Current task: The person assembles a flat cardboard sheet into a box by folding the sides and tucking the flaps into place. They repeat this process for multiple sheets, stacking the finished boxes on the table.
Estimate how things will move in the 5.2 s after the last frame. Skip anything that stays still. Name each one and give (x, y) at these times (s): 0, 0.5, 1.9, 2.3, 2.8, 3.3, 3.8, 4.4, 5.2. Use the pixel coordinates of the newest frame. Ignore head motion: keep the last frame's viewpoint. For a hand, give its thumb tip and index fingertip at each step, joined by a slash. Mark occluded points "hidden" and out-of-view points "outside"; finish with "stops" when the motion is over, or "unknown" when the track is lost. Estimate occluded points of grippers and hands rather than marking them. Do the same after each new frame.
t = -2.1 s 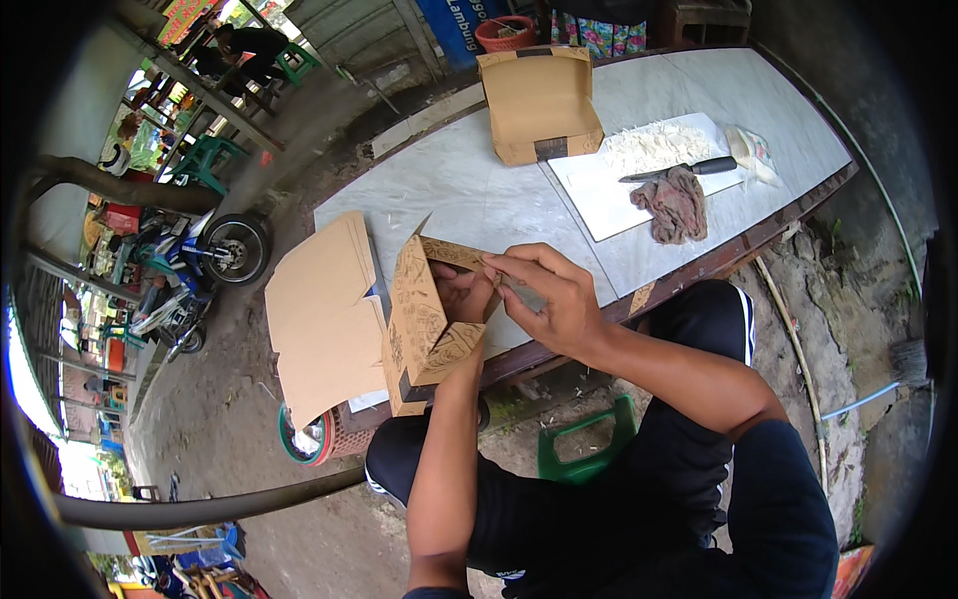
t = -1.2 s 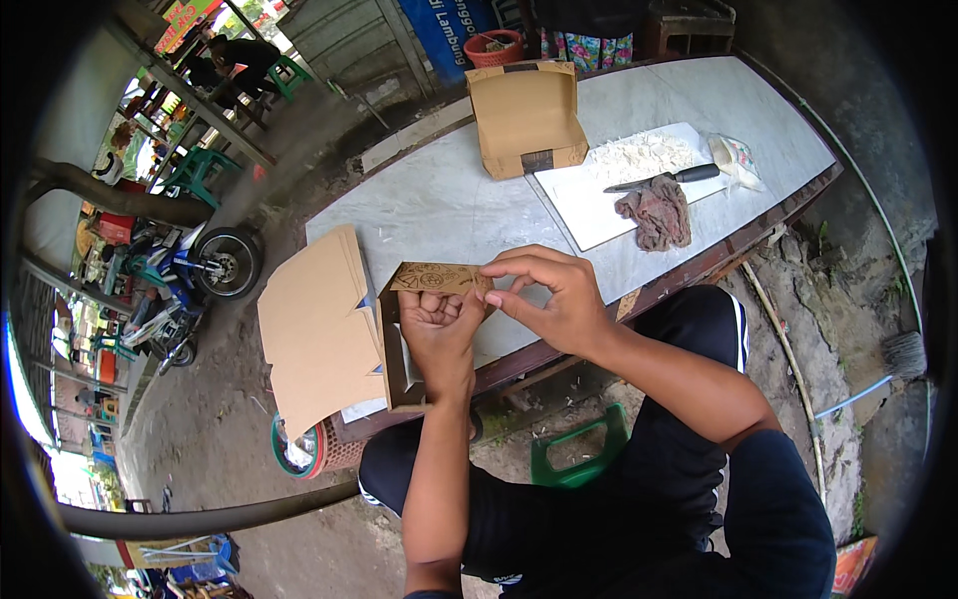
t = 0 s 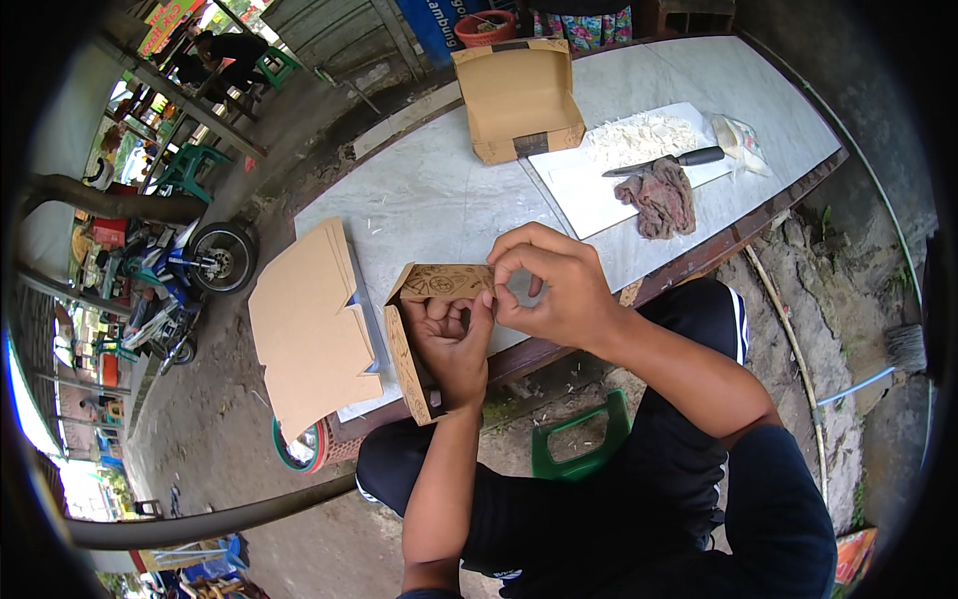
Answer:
printed brown cardboard box: (428, 322) (424, 325) (417, 321) (420, 316) (420, 290) (420, 288) (421, 282) (430, 262) (440, 305)
left hand: (483, 297)/(435, 268) (474, 293)/(436, 272) (473, 279)/(449, 267) (483, 273)/(470, 273) (491, 299)/(457, 251) (491, 294)/(468, 261) (472, 293)/(461, 271) (464, 300)/(454, 278) (486, 299)/(473, 282)
right hand: (498, 291)/(506, 281) (493, 284)/(506, 278) (480, 289)/(491, 287) (487, 282)/(501, 283) (492, 280)/(494, 267) (493, 285)/(495, 279) (484, 284)/(489, 282) (481, 294)/(482, 268) (505, 283)/(505, 264)

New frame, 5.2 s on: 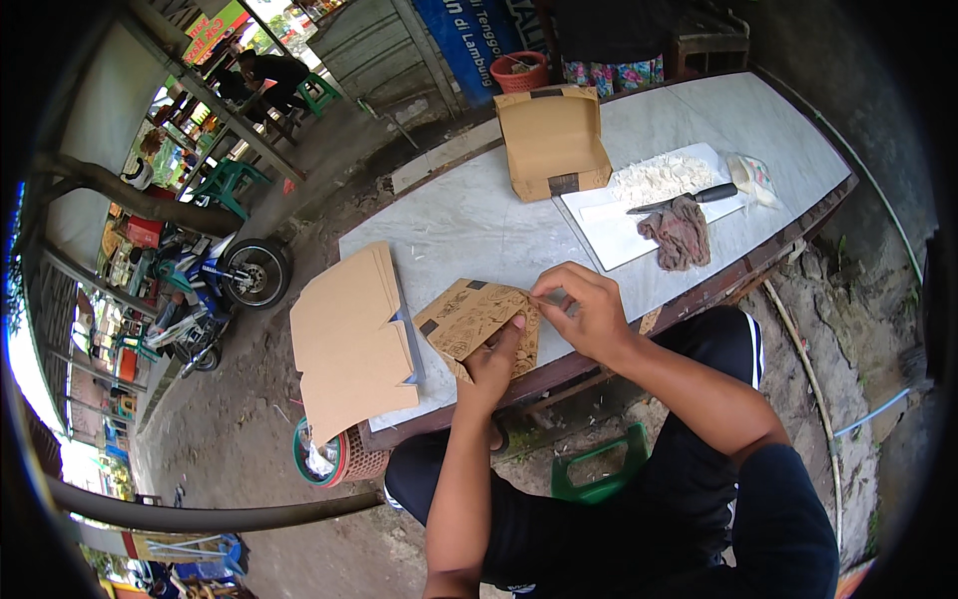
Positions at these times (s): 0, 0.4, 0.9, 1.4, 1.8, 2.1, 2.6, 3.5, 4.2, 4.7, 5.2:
left hand: (520, 321)/(509, 305) (514, 313)/(502, 294) (508, 305)/(501, 293) (521, 285)/(515, 276) (512, 279)/(506, 265) (508, 288)/(507, 271) (504, 293)/(504, 276) (468, 298)/(487, 278) (497, 298)/(484, 282) (491, 301)/(481, 286) (491, 305)/(485, 287)
right hand: (538, 306)/(539, 289) (535, 310)/(536, 298) (537, 301)/(534, 290) (547, 292)/(547, 286) (538, 281)/(539, 275) (541, 287)/(545, 281) (540, 282)/(540, 275) (538, 288)/(546, 290) (535, 291)/(543, 297) (531, 303)/(541, 303) (531, 299)/(545, 305)

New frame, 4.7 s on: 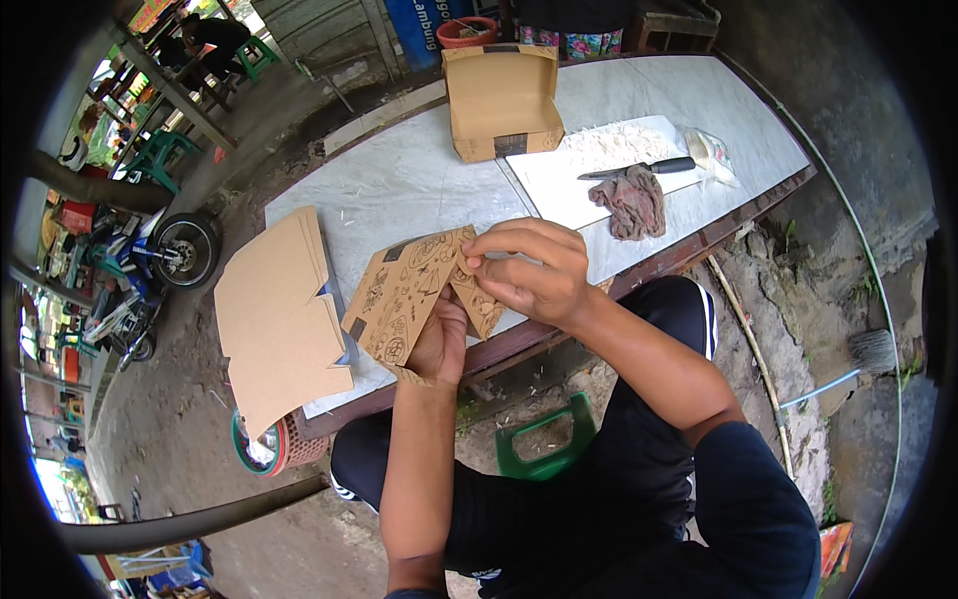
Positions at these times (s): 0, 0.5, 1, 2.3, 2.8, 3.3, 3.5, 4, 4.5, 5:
left hand: (432, 269)/(420, 252) (432, 273)/(425, 254) (430, 270)/(428, 253) (424, 272)/(417, 262) (420, 276)/(409, 263) (438, 267)/(433, 249) (435, 269)/(434, 254) (433, 268)/(445, 258) (447, 261)/(453, 248) (450, 266)/(451, 252)
right hand: (478, 271)/(490, 271) (478, 266)/(495, 273) (482, 281)/(487, 273) (467, 284)/(482, 281) (461, 292)/(472, 283) (463, 277)/(464, 250) (475, 264)/(474, 241) (488, 274)/(480, 248) (479, 273)/(496, 262) (478, 271)/(514, 265)

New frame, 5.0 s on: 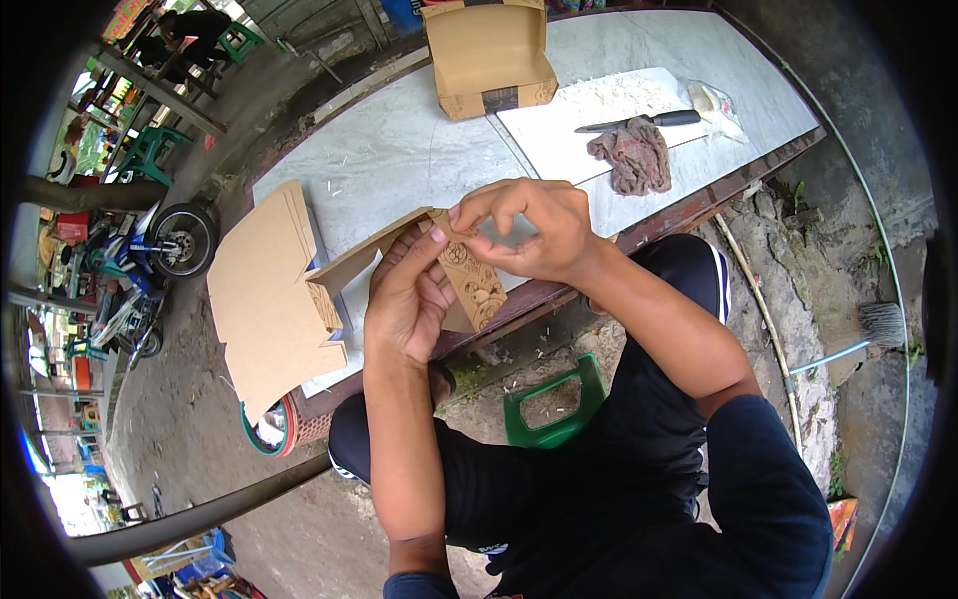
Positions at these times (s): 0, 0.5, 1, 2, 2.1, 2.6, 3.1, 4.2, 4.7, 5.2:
printed brown cardboard box: (404, 271) (414, 278) (407, 285) (398, 286) (398, 288) (397, 286) (398, 284) (393, 306) (396, 306) (399, 292)
left hand: (435, 230)/(437, 215) (434, 234)/(444, 218) (414, 243)/(432, 219) (415, 247)/(411, 230) (414, 247)/(410, 230) (404, 245)/(413, 226) (401, 250)/(400, 230) (383, 262)/(396, 245) (373, 263)/(394, 242) (407, 261)/(413, 234)
right hand: (465, 234)/(503, 224) (473, 240)/(509, 240) (473, 241)/(495, 244) (466, 255)/(476, 252) (463, 256)/(468, 251) (462, 266)/(457, 257) (457, 262)/(455, 245) (454, 248)/(446, 227) (457, 252)/(447, 227) (461, 250)/(454, 220)

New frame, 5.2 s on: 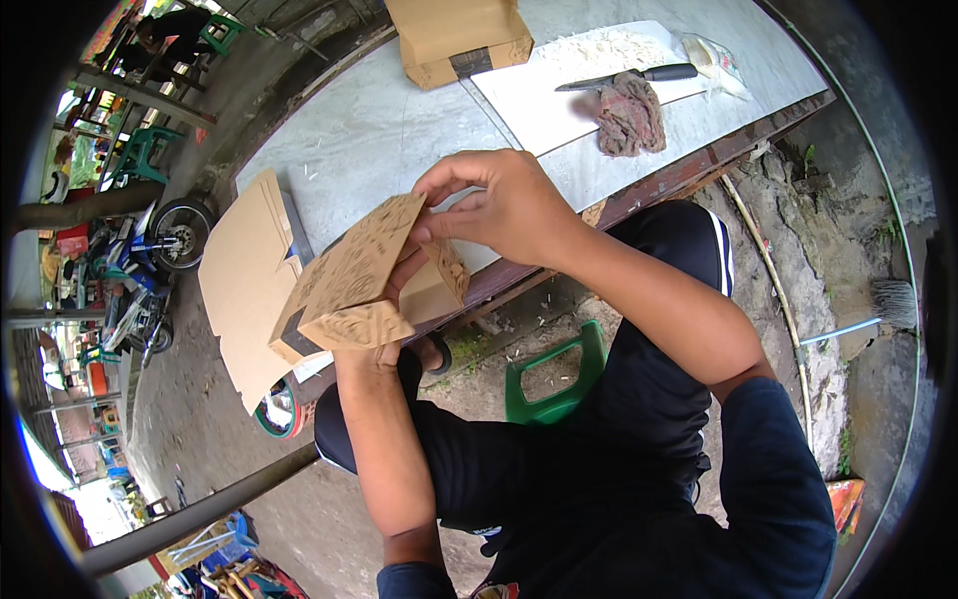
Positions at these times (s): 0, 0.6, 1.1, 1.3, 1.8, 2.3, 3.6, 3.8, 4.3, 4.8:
printed brown cardboard box: (365, 279) (405, 237) (414, 200) (409, 198) (396, 192) (403, 206) (458, 258) (450, 278) (454, 297) (447, 302)
left hand: (371, 245)/(379, 215) (367, 213)/(381, 197) (292, 267)/(298, 252) (313, 261)/(311, 246) (310, 233)/(287, 228) (284, 255)/(314, 230) (358, 242)/(369, 231) (377, 239)/(370, 225) (372, 240)/(377, 232) (366, 249)/(384, 238)
right hand: (425, 230)/(416, 198) (463, 186)/(458, 160) (489, 141)/(486, 116) (487, 151)/(485, 143) (470, 134)/(474, 145) (487, 142)/(490, 145) (454, 166)/(417, 117) (406, 215)/(373, 200) (435, 225)/(405, 233) (429, 226)/(413, 222)

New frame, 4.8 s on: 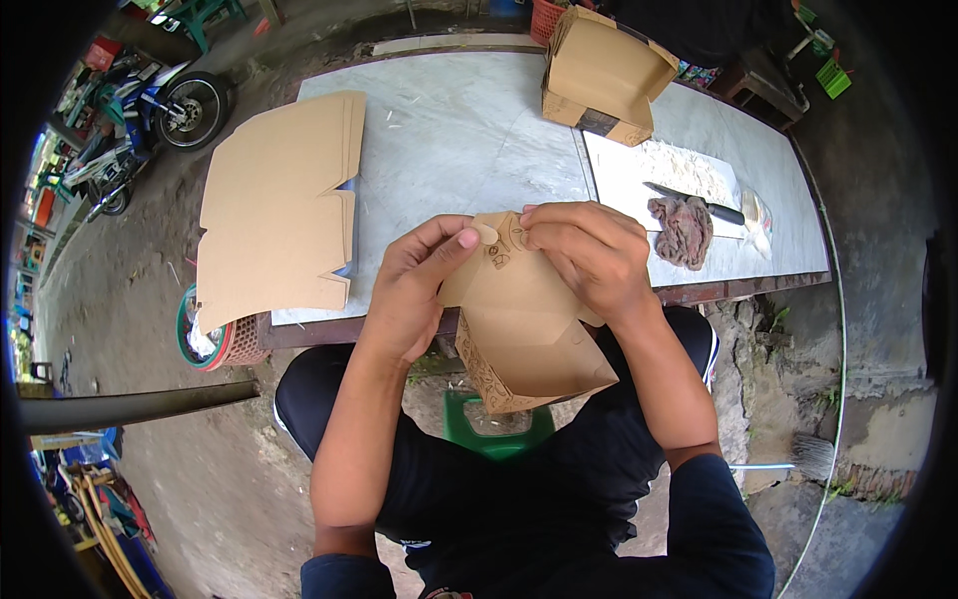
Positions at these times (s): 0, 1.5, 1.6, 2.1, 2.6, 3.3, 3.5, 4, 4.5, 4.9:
left hand: (471, 231)/(486, 229) (501, 247)/(495, 238) (501, 247)/(496, 240) (499, 249)/(493, 238) (494, 244)/(486, 235) (483, 235)/(480, 234) (483, 238)/(479, 235) (485, 239)/(477, 235) stops
right hand: (537, 243)/(534, 232) (521, 239)/(525, 229) (523, 241)/(527, 231) (519, 247)/(522, 228) (522, 244)/(539, 242) (502, 247)/(515, 227) (495, 250)/(510, 224) (505, 246)/(510, 227) stops

